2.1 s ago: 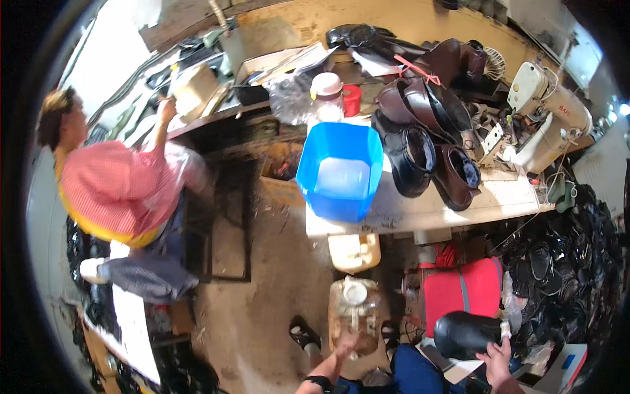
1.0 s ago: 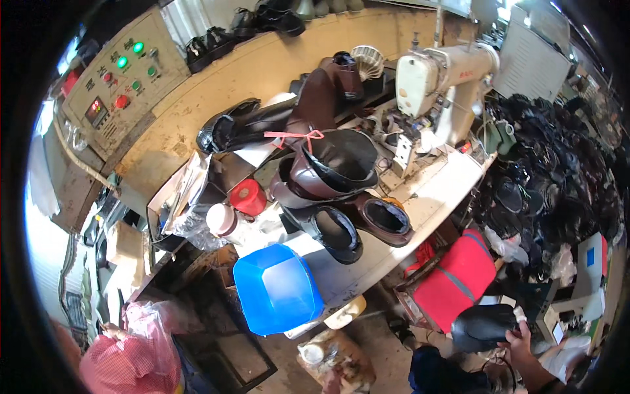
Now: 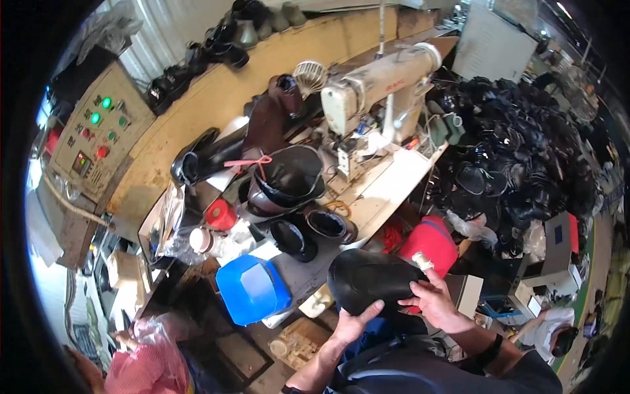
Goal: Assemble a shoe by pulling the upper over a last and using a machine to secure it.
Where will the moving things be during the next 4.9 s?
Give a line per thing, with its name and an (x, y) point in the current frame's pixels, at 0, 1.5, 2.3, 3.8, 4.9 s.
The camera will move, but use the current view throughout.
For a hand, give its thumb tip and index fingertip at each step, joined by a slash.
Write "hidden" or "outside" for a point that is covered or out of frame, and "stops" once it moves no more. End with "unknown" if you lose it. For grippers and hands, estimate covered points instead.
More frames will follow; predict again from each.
black leather shoe upper: (374, 281) (351, 215) (367, 213) (354, 184) (351, 175)
left hand: (379, 303)/(375, 289) (357, 219)/(351, 219) (366, 232)/(352, 219) (358, 207)/(340, 194) (335, 198)/(321, 192)
right hand: (413, 285)/(418, 260) (408, 187)/(405, 189) (450, 145)/(443, 140) (401, 173)/(396, 159) (372, 161)/(366, 142)

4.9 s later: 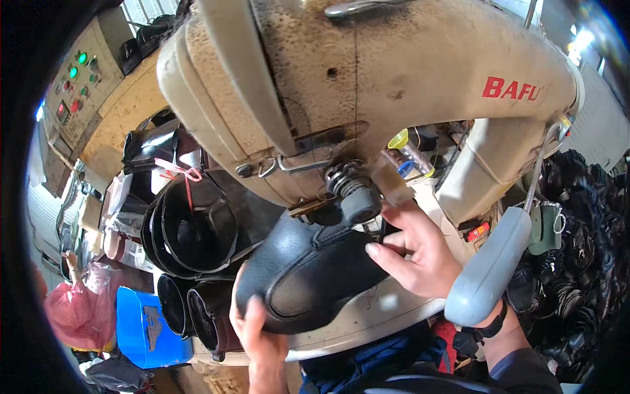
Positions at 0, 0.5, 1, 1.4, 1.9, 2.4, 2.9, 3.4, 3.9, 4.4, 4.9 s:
black leather shoe upper: (310, 271) (286, 269) (290, 283) (295, 286) (298, 283) (294, 283) (295, 282) (298, 281) (297, 277) (307, 268) (295, 280)
sewing machine handwheel: (577, 91) (577, 91) (577, 91) (577, 91) (577, 91) (577, 91) (577, 91) (577, 91) (577, 91) (591, 90) (575, 87)
left hand: (256, 303)/(252, 270) (306, 297)/(281, 280) (325, 308)/(308, 292) (331, 307)/(315, 294) (334, 305)/(319, 294) (331, 307)/(319, 296) (331, 306)/(320, 295) (330, 304)/(320, 293) (328, 307)/(319, 297) (338, 304)/(331, 295) (335, 311)/(328, 304)
right hand: (372, 254)/(378, 211) (347, 249)/(343, 204) (345, 241)/(349, 164) (346, 245)/(346, 181) (351, 221)/(361, 175) (335, 220)/(346, 184) (346, 218)/(333, 168) (346, 212)/(344, 196) (412, 246)/(405, 217) (586, 49)/(576, 45) (570, 54)/(569, 52)

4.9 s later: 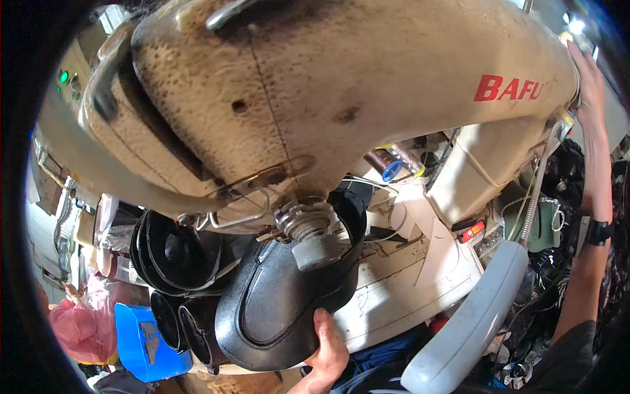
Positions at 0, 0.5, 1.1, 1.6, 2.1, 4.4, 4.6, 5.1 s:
black leather shoe upper: (287, 288) (288, 289) (289, 290) (291, 294) (293, 297) (289, 301) (292, 302) (300, 294)
left hand: (328, 317)/(322, 310) (318, 315)/(322, 312) (324, 319)/(320, 310) (327, 322)/(318, 310) (327, 323)/(314, 308) (344, 326)/(337, 310) (356, 324)/(352, 303) (372, 321)/(382, 297)
right hand: (569, 44)/(567, 42) (582, 65)/(583, 60) (588, 90)/(583, 88) (586, 99)/(579, 92) (586, 98)/(578, 89) (327, 246)/(341, 224) (337, 250)/(344, 219) (522, 181)/(549, 151)

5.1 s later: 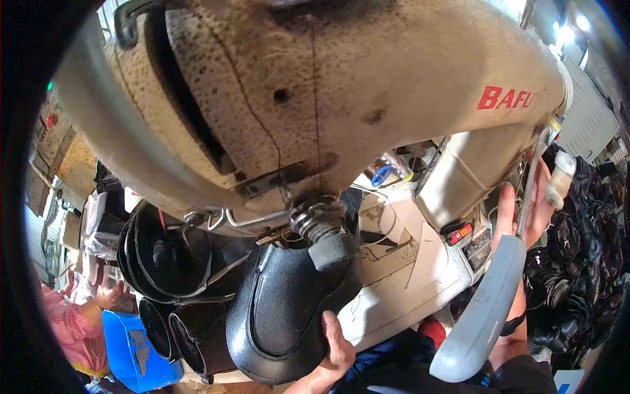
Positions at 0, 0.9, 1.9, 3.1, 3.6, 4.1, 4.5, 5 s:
black leather shoe upper: (290, 300) (291, 300) (291, 310) (273, 306) (266, 304) (261, 302) (259, 296) (257, 288)
left hand: (364, 325)/(373, 302) (350, 322)/(361, 301) (370, 319)/(375, 296) (303, 313)/(289, 289) (293, 309)/(274, 287) (292, 306)/(271, 287) (291, 304)/(264, 287) (279, 296)/(257, 280)
right hand: (510, 185)/(537, 156) (506, 194)/(523, 179) (332, 254)/(341, 237) (320, 249)/(331, 231) (317, 257)/(323, 236) (319, 260)/(329, 250) (319, 259)/(326, 242) (322, 266)/(322, 245)

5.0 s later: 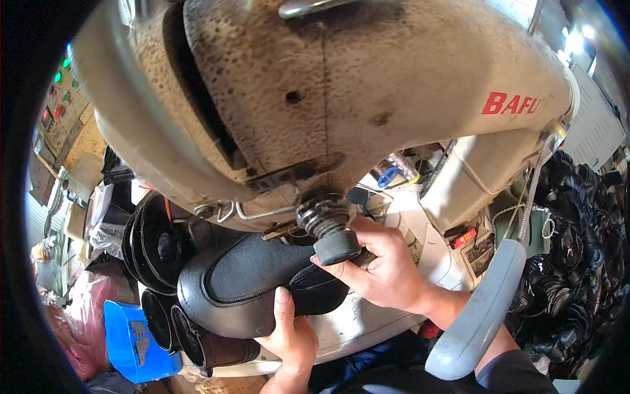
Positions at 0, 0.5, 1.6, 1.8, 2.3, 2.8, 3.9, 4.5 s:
black leather shoe upper: (261, 283) (261, 275) (256, 263) (256, 262) (257, 260) (261, 258) (280, 258) (280, 258)
left hand: (282, 291)/(261, 275) (271, 287)/(252, 266) (267, 268)/(248, 250) (262, 266)/(247, 249) (269, 257)/(252, 240) (264, 251)/(248, 232) (258, 235)/(247, 219) (258, 236)/(245, 218)
right hand: (326, 263)/(327, 242) (321, 279)/(325, 259) (329, 288)/(337, 272) (327, 292)/(334, 276) (326, 293)/(332, 271) (328, 287)/(329, 258) (531, 216)/(555, 188) (591, 167)/(595, 151)

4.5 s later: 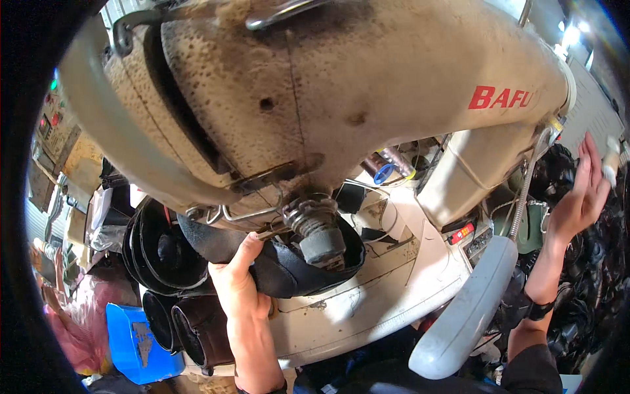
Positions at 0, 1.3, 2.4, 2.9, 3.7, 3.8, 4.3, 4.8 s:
black leather shoe upper: (276, 256) (273, 258) (301, 259) (334, 198) (358, 230) stops
orange-handled scissors: hidden hidden hidden hidden (237, 347) (237, 347) (237, 347) (344, 388)
sewing machine handwheel: (569, 89) (556, 81) (569, 91) stops
left hand: (254, 235)/(241, 217) (253, 242)/(242, 226) (249, 238)/(257, 232) (263, 188)/(277, 182) (257, 390)/(237, 369) outside/(191, 390) (240, 348)/(192, 347) (249, 369)/(210, 371)
right hand: (588, 161)/(593, 144) (550, 50)/(550, 47) (542, 237)/(531, 214) (359, 192)/(377, 155) (399, 291)/(404, 280) (381, 326)/(378, 320) (267, 306)/(247, 285) (370, 356)/(361, 321)

